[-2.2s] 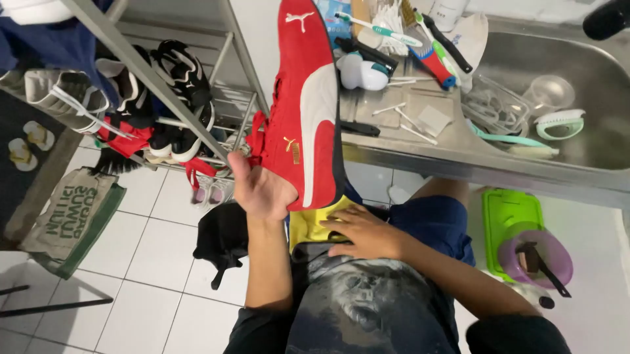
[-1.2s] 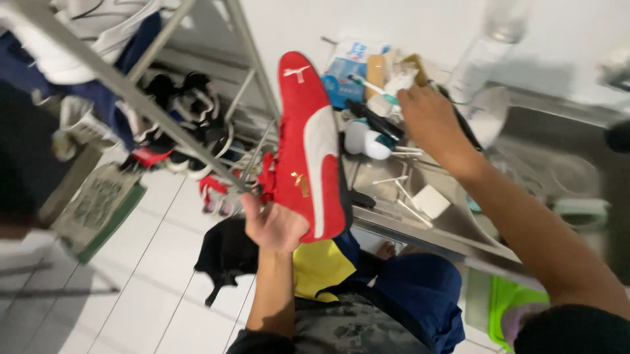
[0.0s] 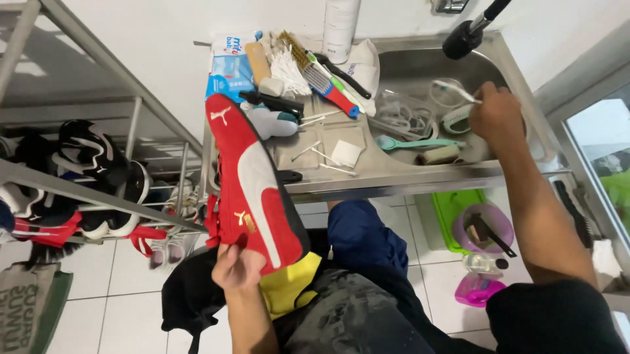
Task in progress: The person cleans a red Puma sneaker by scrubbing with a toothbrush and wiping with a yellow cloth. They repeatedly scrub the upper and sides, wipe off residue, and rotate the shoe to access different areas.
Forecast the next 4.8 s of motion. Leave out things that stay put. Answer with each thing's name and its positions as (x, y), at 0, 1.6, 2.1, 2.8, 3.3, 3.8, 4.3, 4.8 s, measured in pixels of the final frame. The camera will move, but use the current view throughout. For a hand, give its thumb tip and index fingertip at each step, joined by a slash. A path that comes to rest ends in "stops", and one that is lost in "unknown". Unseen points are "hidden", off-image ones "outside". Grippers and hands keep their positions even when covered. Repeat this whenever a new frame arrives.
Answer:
red Puma sneaker: (254, 189) (260, 233) (271, 245) (289, 257) (304, 249) stops
white and teal toothbrush: (474, 100) (461, 120) (430, 146) (330, 227) (403, 145) (386, 173) (336, 220) (333, 226)
left hand: (233, 247)/(233, 211) (255, 277)/(246, 234) (240, 259)/(263, 236) (262, 276)/(291, 253) (262, 265)/(292, 242) (251, 259)/(291, 251) (255, 259)/(293, 248) (260, 259)/(297, 247)
right hand: (483, 104)/(480, 98) (475, 112)/(474, 120) unknown

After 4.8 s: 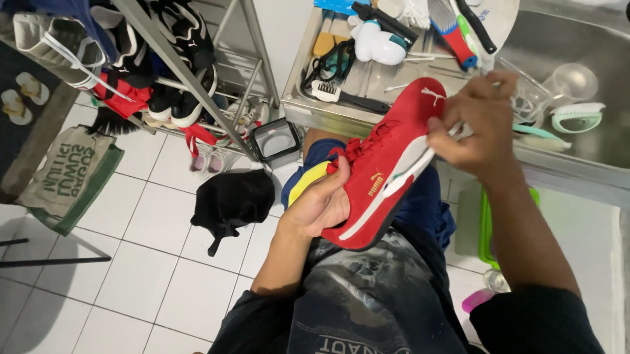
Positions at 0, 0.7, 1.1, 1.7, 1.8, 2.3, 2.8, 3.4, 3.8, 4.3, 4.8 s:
red Puma sneaker: (390, 165) (392, 167) (389, 164) (387, 163) (384, 165) (386, 160) (382, 156) (387, 165) (389, 166) (392, 167) (366, 154)
white and teal toothbrush: (433, 152) (438, 148) (434, 153) (416, 168) (403, 185) (422, 163) (521, 82) (437, 153) (458, 132) (450, 131) (562, 72)
left hand: (344, 160)/(383, 163) (345, 158)/(387, 163) (343, 156)/(385, 160) (341, 154)/(386, 154) (342, 154)/(387, 154) (340, 155)/(384, 152) (326, 155)/(371, 148) (342, 167)/(381, 161) (343, 167)/(383, 164) (345, 168)/(385, 164) (297, 159)/(338, 143)
right hand: (443, 115)/(454, 129) (430, 127)/(448, 128) (430, 122)/(450, 132) (421, 136)/(433, 146) (407, 145)/(419, 158) (426, 128)/(440, 140) (552, 59)/(543, 78) (449, 120)/(462, 128) (467, 87)/(481, 108) (462, 90)/(472, 104) (555, 83)/(528, 106)

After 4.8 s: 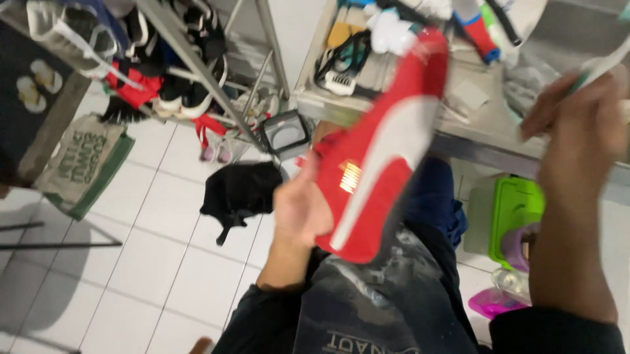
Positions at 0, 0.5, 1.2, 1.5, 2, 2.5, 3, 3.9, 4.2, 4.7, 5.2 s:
red Puma sneaker: (379, 152) (321, 123) (328, 126) (334, 127) (312, 114) (342, 124) (351, 126) (367, 124) (368, 134) (355, 126) (362, 132)
white and teal toothbrush: (596, 71) (485, 122) (471, 92) (472, 93) (470, 102) stops
yellow cloth: (319, 184) (319, 184) (319, 184) (319, 184) (361, 203) (388, 207) (390, 225) (386, 216) (415, 224) (419, 230) (400, 233)
left hand: (308, 156)/(351, 140) (250, 147)/(291, 122) (264, 144)/(308, 122) (270, 144)/(311, 124) (250, 143)/(290, 118) (272, 152)/(314, 130) (296, 175)/(341, 146) (331, 187)/(366, 154) (314, 173)/(352, 139) (299, 182)/(336, 142) (308, 190)/(337, 143)
right hand: (585, 82)/(553, 105) (508, 132)/(504, 119) (484, 103)/(483, 92) (481, 107)/(483, 91) (369, 208)/(366, 189) (400, 212)/(400, 196) (395, 211)/(415, 217) (397, 183)/(406, 173) (446, 167)/(435, 168) (442, 181)/(427, 180) (432, 186)/(448, 175)

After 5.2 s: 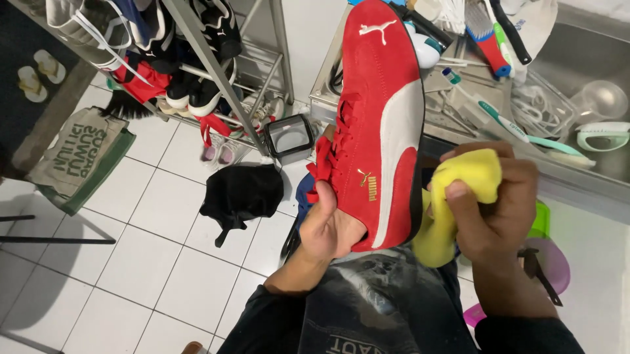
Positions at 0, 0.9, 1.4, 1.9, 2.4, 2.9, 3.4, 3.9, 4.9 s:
red Puma sneaker: (380, 128) (372, 119) (372, 111) (383, 122) (389, 120) (367, 120) (350, 118) (368, 113) (377, 107)
yellow cloth: (455, 200) (420, 206) (442, 218) (432, 169) (440, 207) (458, 201) (424, 234) (405, 233) (413, 191)
left hand: (323, 182)/(352, 138) (361, 211)/(385, 181) (346, 195)/(359, 172) (346, 196)/(373, 162) (360, 203)/(357, 214) (313, 174)/(344, 138) (321, 180)/(350, 141) (355, 198)/(382, 190) (376, 208)/(386, 195)
right hand: (451, 181)/(467, 170) (409, 186)/(431, 197) (442, 175)/(455, 162) (429, 152)/(417, 149) (438, 164)/(434, 153) (476, 158)/(485, 140) (411, 207)/(426, 196) (394, 193)/(419, 193) (409, 156)/(432, 161)

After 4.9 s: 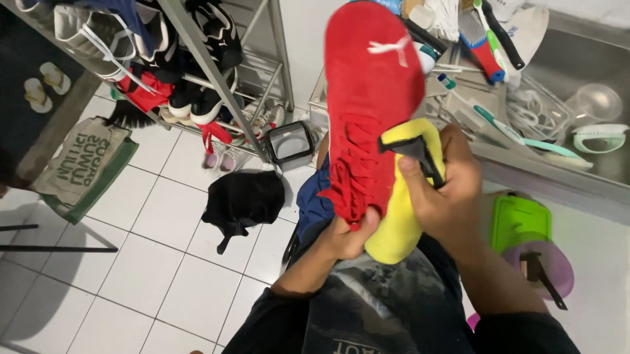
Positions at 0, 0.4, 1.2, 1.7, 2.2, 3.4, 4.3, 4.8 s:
red Puma sneaker: (372, 113) (376, 107) (352, 137) (366, 132) (366, 136) (359, 131) (371, 124) (335, 125)
yellow cloth: (406, 192) (394, 189) (427, 250) (434, 229) (416, 267) (453, 191) (410, 192) (496, 194)
left hand: (374, 211)/(383, 199) (362, 200)/(370, 175) (341, 185)/(343, 147) (366, 199)/(357, 168) (352, 190)/(346, 148) (359, 200)/(357, 163) (374, 206)/(381, 179) (337, 194)/(339, 201)
right hand: (403, 159)/(426, 164) (402, 154)/(430, 164) (477, 215)/(453, 189) (457, 215)/(471, 197) (419, 208)/(410, 193) (458, 189)/(452, 175) (388, 197)/(404, 185) (529, 182)/(473, 97)

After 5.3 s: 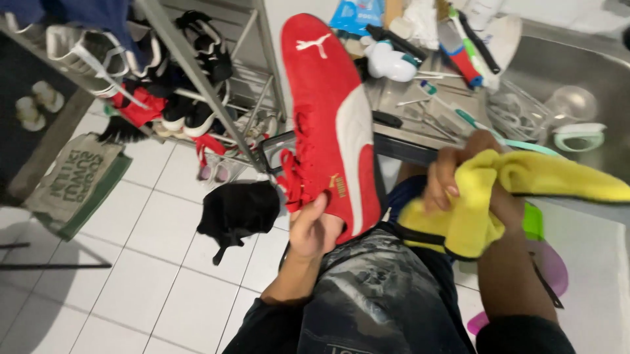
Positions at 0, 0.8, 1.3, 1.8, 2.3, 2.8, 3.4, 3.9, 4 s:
red Puma sneaker: (330, 131) (369, 131) (352, 134) (360, 151) (339, 142) (320, 126) (315, 122) (327, 133) (322, 135)
yellow cloth: (482, 197) (401, 210) (453, 172) (425, 203) (330, 254) (340, 237) stops
green and white toothbrush: (469, 47) (469, 47) (469, 47) (469, 47) (469, 47) (469, 47) (469, 47) (468, 16) (492, 1)
left hand: (324, 197)/(293, 152) (373, 236)/(381, 224) (325, 185)/(332, 151) (302, 179)/(328, 145) (316, 181)/(323, 143) (285, 160)/(302, 130) (292, 155)/(308, 126) (309, 168)/(301, 133) (307, 170)/(299, 138)
right hand: (479, 183)/(477, 176) (397, 178)/(412, 182) (360, 163)/(386, 157) (325, 218)/(335, 201) (338, 259)/(338, 236) (455, 287)/(422, 272) (504, 39)/(490, 44) (486, 35)/(492, 49) (501, 27)/(504, 32)

